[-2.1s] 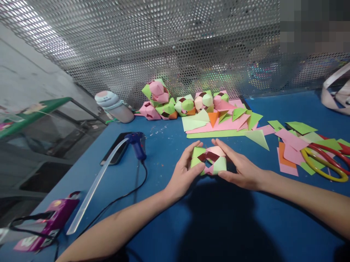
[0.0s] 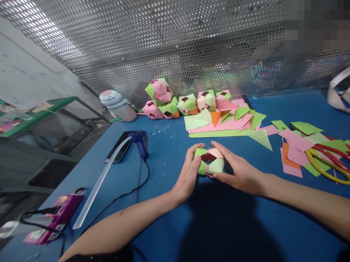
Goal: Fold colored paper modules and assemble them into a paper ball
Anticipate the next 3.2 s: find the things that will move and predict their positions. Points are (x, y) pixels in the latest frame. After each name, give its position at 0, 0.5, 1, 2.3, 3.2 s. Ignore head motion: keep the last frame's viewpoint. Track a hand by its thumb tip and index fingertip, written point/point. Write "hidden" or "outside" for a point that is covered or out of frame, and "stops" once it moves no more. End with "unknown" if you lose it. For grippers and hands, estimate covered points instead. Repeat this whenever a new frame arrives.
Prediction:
right hand: (215, 176)/(213, 143) (214, 184)/(209, 149) (216, 186)/(210, 152) (220, 178)/(217, 147) (220, 184)/(214, 152)

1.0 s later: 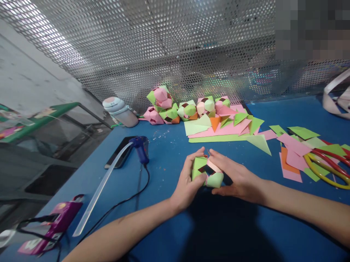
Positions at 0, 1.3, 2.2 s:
left hand: (207, 174)/(205, 157) (208, 176)/(209, 156) (205, 163)/(211, 162)
right hand: (216, 191)/(210, 158) (220, 184)/(216, 152) (220, 189)/(214, 158)

